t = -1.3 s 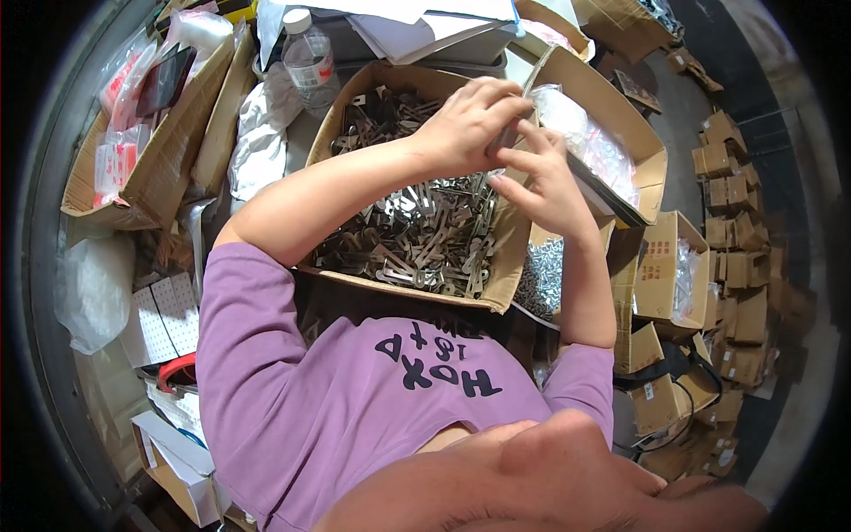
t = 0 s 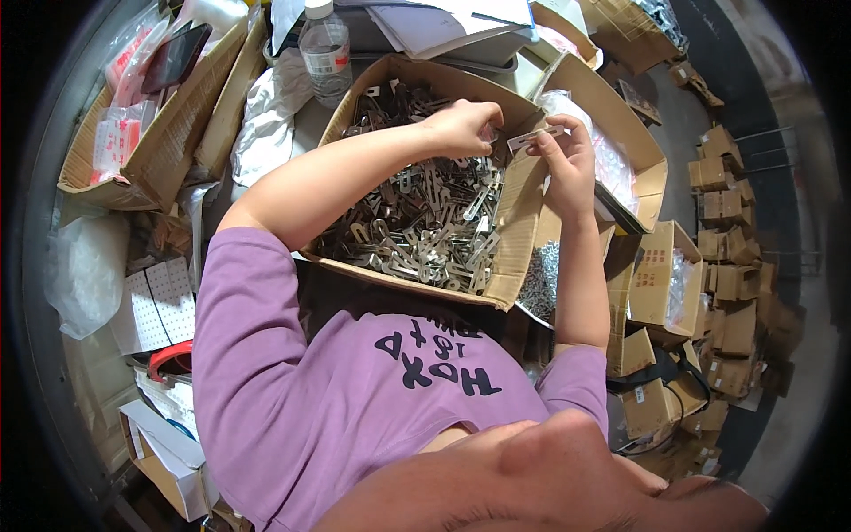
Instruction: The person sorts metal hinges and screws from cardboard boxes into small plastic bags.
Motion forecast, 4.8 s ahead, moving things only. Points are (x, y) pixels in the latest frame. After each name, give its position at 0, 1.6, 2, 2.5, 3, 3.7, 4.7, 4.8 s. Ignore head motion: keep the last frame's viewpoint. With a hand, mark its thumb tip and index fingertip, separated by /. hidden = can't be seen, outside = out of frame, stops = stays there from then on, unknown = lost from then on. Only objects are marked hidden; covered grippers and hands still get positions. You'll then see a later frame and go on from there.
small clear zip bag: (489, 133) (498, 130) (499, 142) (497, 135) (502, 114) (484, 73) (490, 110) (489, 111)
flat metal hinge: (529, 138) (551, 125) (517, 138) hidden hidden hidden hidden hidden
left hand: (486, 149)/(495, 123) (507, 163)/(517, 114) (508, 171)/(524, 126) (512, 166)/(524, 118) (520, 144)/(524, 95) (505, 94)/(496, 49) (501, 138)/(510, 99) (500, 138)/(507, 98)
right hand: (539, 136)/(541, 123) (578, 127)/(582, 122) (533, 142)/(539, 130) (537, 205)/(538, 194) (559, 187)/(564, 183) (507, 156)/(499, 147) (543, 117)/(536, 111) (541, 119)/(537, 115)

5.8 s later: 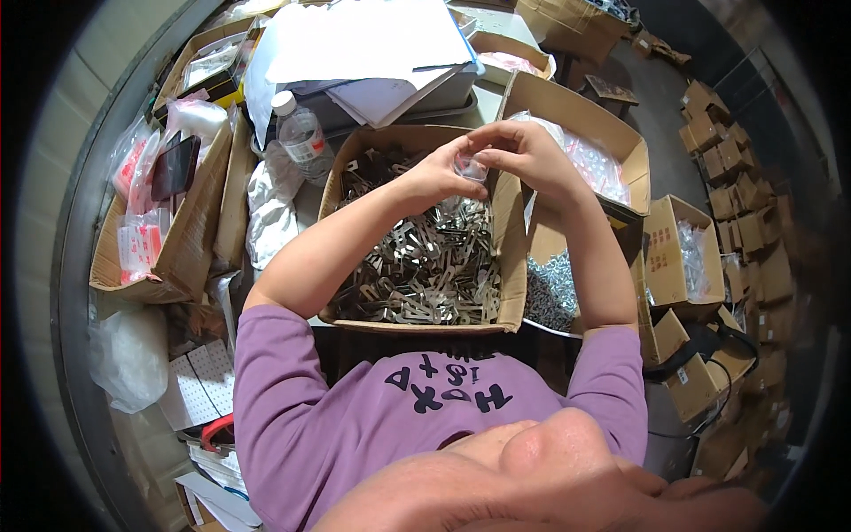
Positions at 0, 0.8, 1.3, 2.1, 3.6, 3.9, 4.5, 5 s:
small clear zip bag: (469, 168) (477, 198) (649, 198) hidden hidden hidden hidden hidden
small clear zip bag: hidden hidden hidden hidden (492, 161) (479, 150) (432, 123) (438, 120)
left hand: (487, 193)/(492, 151) (485, 167)/(486, 169) (477, 154)/(485, 142) (481, 167)/(486, 153) (491, 176)/(481, 167) (482, 169)/(489, 126) (452, 134)/(435, 106) (457, 132)/(440, 106)
right hand: (482, 160)/(474, 147) (497, 182)/(500, 182) (682, 192)/(680, 199) (591, 164)/(591, 162) (515, 184)/(506, 171) (496, 185)/(485, 168) (477, 184)/(476, 188) (471, 175)/(466, 170)

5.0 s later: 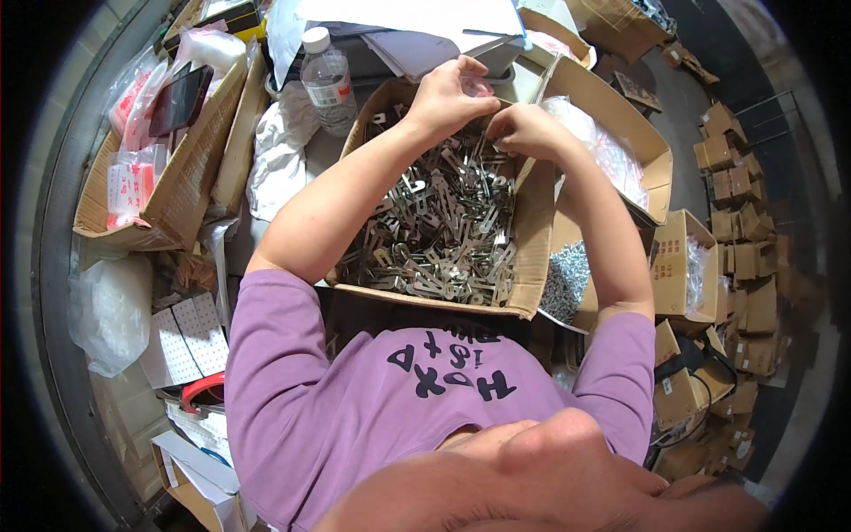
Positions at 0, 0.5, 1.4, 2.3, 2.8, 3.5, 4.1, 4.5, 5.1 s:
small clear zip bag: (476, 88) (475, 88) (507, 154) (509, 175) (517, 199) (516, 170) (513, 164) (514, 164) (513, 194)
flat metal hinge: hidden (472, 157) (520, 148) hidden hidden hidden hidden hidden hidden
small packet of white parts: hidden hidden hidden hidden hidden hidden (556, 107) (527, 158) hidden
pinch of small screws: hidden hidden hidden (555, 225) (552, 197) hidden hidden hidden hidden
left hand: (495, 104)/(480, 73) (495, 106)/(481, 75) (522, 182)/(530, 156) (518, 203)/(530, 174) (520, 231)/(541, 200) (523, 203)/(536, 170) (524, 197)/(536, 160) (529, 189)/(539, 157) (526, 172)/(524, 169)
right hand: (499, 149)/(494, 144) (480, 164)/(478, 157) (550, 169)/(537, 157) (557, 232)/(561, 223) (557, 206)/(555, 193) (538, 120)/(536, 118) (556, 107)/(559, 98) (532, 184)/(534, 175) (535, 184)/(536, 178)

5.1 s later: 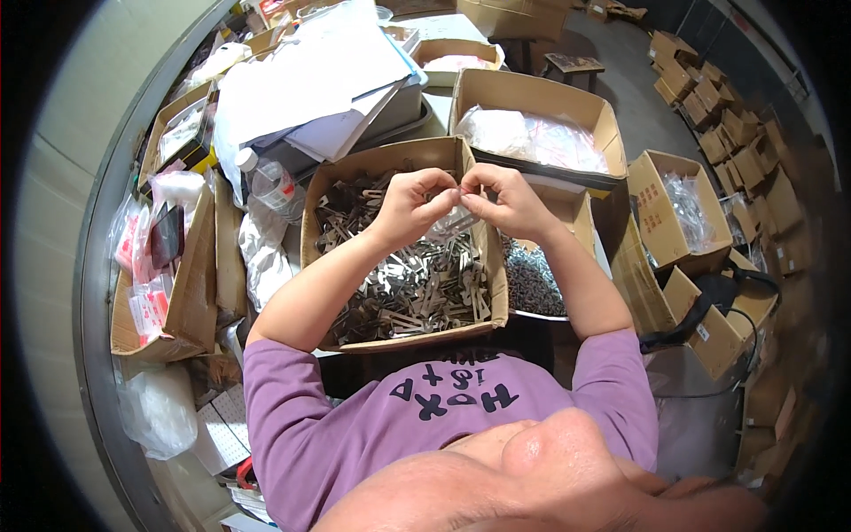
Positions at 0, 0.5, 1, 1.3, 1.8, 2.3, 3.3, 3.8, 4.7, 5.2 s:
small clear zip bag: (452, 218) (513, 166) hidden hidden hidden hidden hidden hidden hidden hidden
small clear zip bag: hidden hidden hidden hidden hidden (568, 132) (438, 174) (448, 188) (415, 147) (413, 142)
left hand: (455, 194)/(455, 191) (433, 171)/(435, 164) (448, 185)/(448, 168) (448, 183)/(448, 166) (453, 187)/(454, 171) (456, 189)/(457, 177) (449, 180)/(443, 182) (457, 198)/(453, 178) (425, 159)/(412, 135) (424, 155)/(410, 129)
right hand: (465, 201)/(467, 195) (550, 150)/(552, 156) (571, 146)/(574, 143) (561, 159)/(566, 158) (558, 164)/(557, 161) (582, 132)/(576, 128) (476, 181)/(478, 163) (461, 207)/(459, 191) (457, 213)/(459, 212) (458, 197)/(447, 198)

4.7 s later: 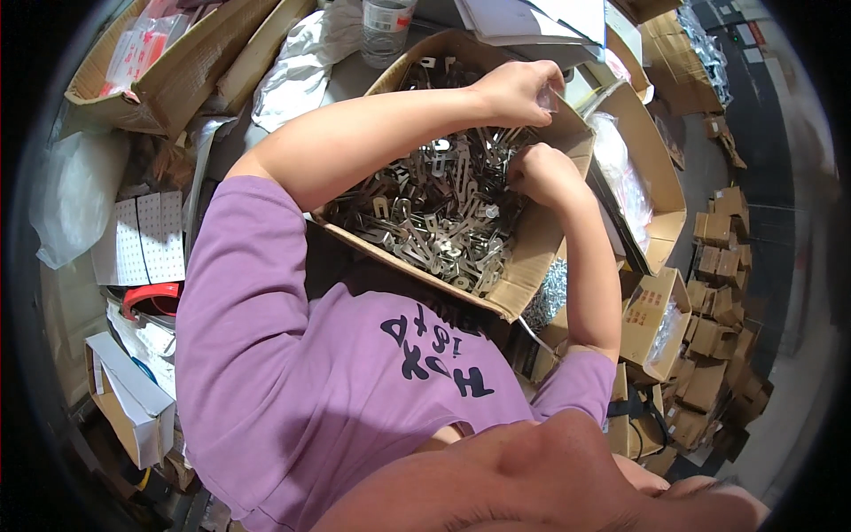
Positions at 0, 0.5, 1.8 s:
small clear zip bag: (548, 98) (551, 93) (558, 150)
flat metal hinge: hidden (523, 153) (561, 189)
left hand: (547, 116)/(555, 87) (551, 112)/(558, 81) (574, 170)/(588, 140)
right hand: (521, 177)/(522, 176) (529, 163)/(518, 155) (583, 178)/(592, 174)

